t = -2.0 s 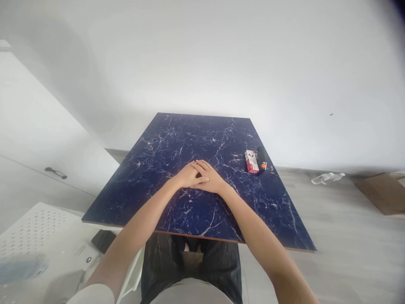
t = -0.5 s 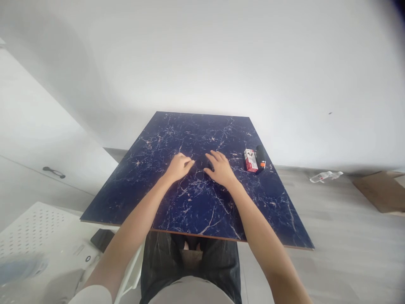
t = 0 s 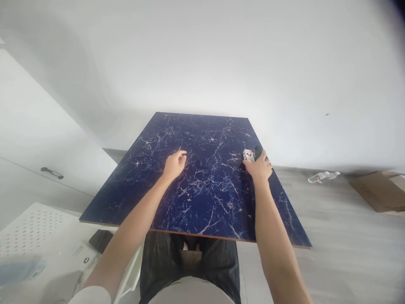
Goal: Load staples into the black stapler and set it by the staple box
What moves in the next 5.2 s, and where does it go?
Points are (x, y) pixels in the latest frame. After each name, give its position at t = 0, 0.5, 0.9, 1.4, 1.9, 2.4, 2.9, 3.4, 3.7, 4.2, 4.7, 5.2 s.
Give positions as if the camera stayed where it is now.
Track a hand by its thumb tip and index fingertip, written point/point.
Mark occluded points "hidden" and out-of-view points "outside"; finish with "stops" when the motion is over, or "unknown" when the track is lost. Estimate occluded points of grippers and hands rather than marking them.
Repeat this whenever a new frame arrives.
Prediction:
black stapler with orange end: (259, 154) (244, 152) (216, 150) (156, 151) (150, 154) (150, 157) (152, 156) stops
red and white staple box: (250, 160) (237, 159) (210, 157) hidden hidden hidden hidden hidden hidden hidden hidden hidden
small white box with dark print: (248, 154) (236, 153) (209, 152) (146, 154) (139, 151) (133, 152) stops
left hand: (185, 157)/(187, 153) (191, 161)/(194, 160) (176, 152)/(180, 150) (138, 154)/(143, 152) (144, 162)/(145, 158) (143, 159)/(145, 157) (146, 161)/(146, 158) (147, 161)/(145, 159) (148, 161)/(146, 159) (150, 161)/(148, 161) (151, 161)/(149, 159) (146, 157)/(146, 156)
right hand: (245, 160)/(265, 150) (234, 160)/(251, 148) (208, 159)/(221, 146) (148, 159)/(159, 146) (160, 153)/(159, 146) (163, 151)/(160, 149) (167, 150)/(165, 148) (163, 151)/(164, 148) (168, 144)/(166, 145) (163, 165)/(160, 167) (167, 156)/(162, 146) (170, 158)/(167, 151)

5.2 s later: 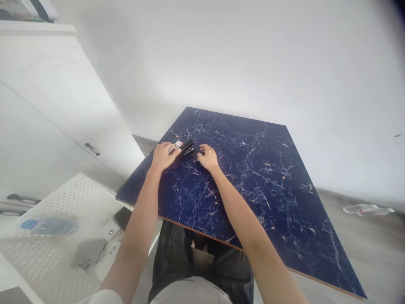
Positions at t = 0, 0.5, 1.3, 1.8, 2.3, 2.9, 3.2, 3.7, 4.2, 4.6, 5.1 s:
black stapler with orange end: (185, 149) (186, 150) (186, 150) (186, 150) (189, 150) (215, 167) (230, 183) (229, 179) (226, 180) stops
red and white staple box: hidden (174, 156) (172, 158) (176, 154) hidden hidden hidden (220, 170) (218, 166) (218, 166) (213, 162)
red and white staple box: hidden (173, 162) (171, 163) (176, 158) hidden hidden hidden hidden (219, 171) stops
small white box with dark print: (178, 144) (178, 144) (178, 144) (178, 144) (186, 143) (216, 158) (236, 174) (235, 171) (234, 171) (231, 171) (243, 170)
silver strip of staples: hidden (196, 160) (197, 157) (192, 156) (193, 157) (221, 171) (244, 189) (249, 197) stops
left hand: (178, 150)/(177, 149) (173, 152)/(176, 147) (173, 167)/(174, 157) (176, 160)/(177, 150) (186, 148)/(188, 148) (213, 165)/(215, 165) (229, 181)/(235, 181) (223, 188)/(225, 178) (213, 180)/(214, 175) (210, 167)/(215, 163) (208, 162)/(213, 160)
right hand: (200, 154)/(197, 147) (197, 160)/(194, 157) (198, 156)/(197, 154) (197, 158)/(194, 149) (208, 150)/(206, 145) (235, 165)/(232, 160) (248, 185)/(240, 175) (244, 189)/(241, 184) (243, 189)/(241, 185) (240, 177)/(232, 167) (245, 175)/(241, 167)

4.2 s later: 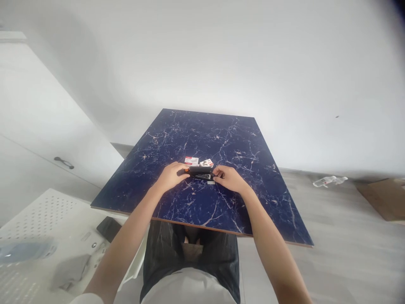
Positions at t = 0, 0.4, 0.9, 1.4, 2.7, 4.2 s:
small white box with dark print: (206, 163) (204, 164) (214, 161) stops
silver strip of staples: (211, 182) (211, 182) (211, 182) (211, 182) (211, 182) (210, 173)
left hand: (188, 174)/(189, 169) (184, 163)/(189, 159) (183, 159)/(188, 156) (186, 164)/(192, 159) (187, 173)/(189, 169) (185, 171)/(187, 166)
right hand: (216, 178)/(213, 175) (213, 167)/(205, 160) (218, 166)/(214, 159) (219, 167)/(214, 159) (221, 176)/(219, 171) (218, 173)/(214, 175)

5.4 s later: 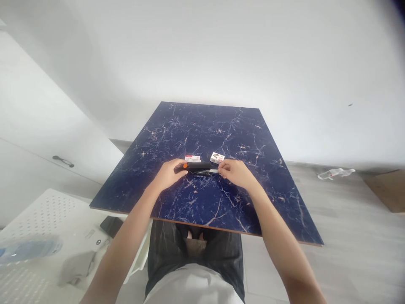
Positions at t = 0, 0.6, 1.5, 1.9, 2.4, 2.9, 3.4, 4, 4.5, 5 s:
black stapler with orange end: (198, 167) (198, 168) (208, 170) stops
red and white staple box: (192, 158) (192, 158) (192, 158) (195, 160) (202, 164) (201, 173) stops
red and white staple box: (192, 161) (192, 161) (192, 161) (196, 165) (197, 172) (199, 179) stops
small white box with dark print: (217, 158) (217, 158) (218, 157) (216, 157) (212, 154) (212, 154) (204, 160) stops
left hand: (187, 171)/(188, 162) (188, 173)/(190, 162) (203, 182)/(204, 169) (194, 168)/(198, 159) (202, 167)/(209, 160) (200, 156)/(206, 149) (196, 162)/(208, 161) (200, 187)/(208, 162) (201, 188)/(207, 165) (202, 189)/(208, 166)
right hand: (223, 169)/(221, 171) (221, 169)/(217, 165) (224, 161)/(219, 155) (223, 160)/(216, 155) (213, 167)/(216, 158) (213, 175)/(211, 156) stops

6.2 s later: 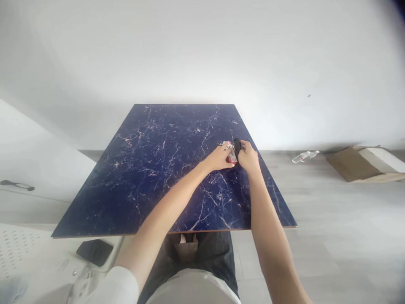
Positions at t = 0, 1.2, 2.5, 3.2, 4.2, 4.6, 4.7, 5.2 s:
black stapler with orange end: (237, 149) (248, 150) (248, 150) (248, 150) (248, 150) (247, 146) (247, 146) (202, 142)
red and white staple box: (231, 157) (239, 154) (239, 154) (239, 154) (239, 154) (238, 151) (238, 151) (198, 149)
red and white staple box: (230, 160) (238, 159) (238, 159) (238, 159) (238, 159) (235, 153) (235, 153) hidden
small white box with dark print: (227, 145) (235, 145) (235, 145) (235, 145) (235, 145) (235, 145) (235, 144) (194, 143)
left hand: (234, 165)/(235, 151) (196, 186)/(207, 171) (185, 177)/(188, 167) (185, 177)/(188, 167) (179, 166)/(184, 160) (184, 171)/(190, 167) (185, 171)/(191, 167) (171, 159)/(176, 154)
right hand: (240, 150)/(239, 141) (195, 180)/(188, 160) (189, 181)/(187, 168) (189, 181)/(187, 168) (205, 161)/(204, 150) (233, 154)/(247, 140) (234, 153)/(246, 139) (197, 153)/(201, 137)

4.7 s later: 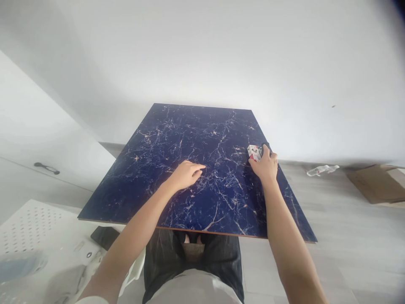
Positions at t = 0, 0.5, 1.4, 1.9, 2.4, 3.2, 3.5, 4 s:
black stapler with orange end: (266, 152) (221, 144) (148, 150) stops
red and white staple box: (256, 156) (215, 151) (141, 151) stops
small white box with dark print: (253, 149) (212, 145) (144, 143) stops
left hand: (202, 171)/(207, 168) (190, 158)/(194, 154) (138, 157)/(142, 154) (137, 157)/(142, 154) (146, 160)/(144, 154) stops
right hand: (251, 158)/(265, 145) (214, 154)/(219, 139) (159, 146)/(156, 138) (162, 144)/(156, 140) (160, 139)/(160, 136) (162, 141)/(157, 137) (167, 132)/(165, 135) (167, 142)/(161, 138)

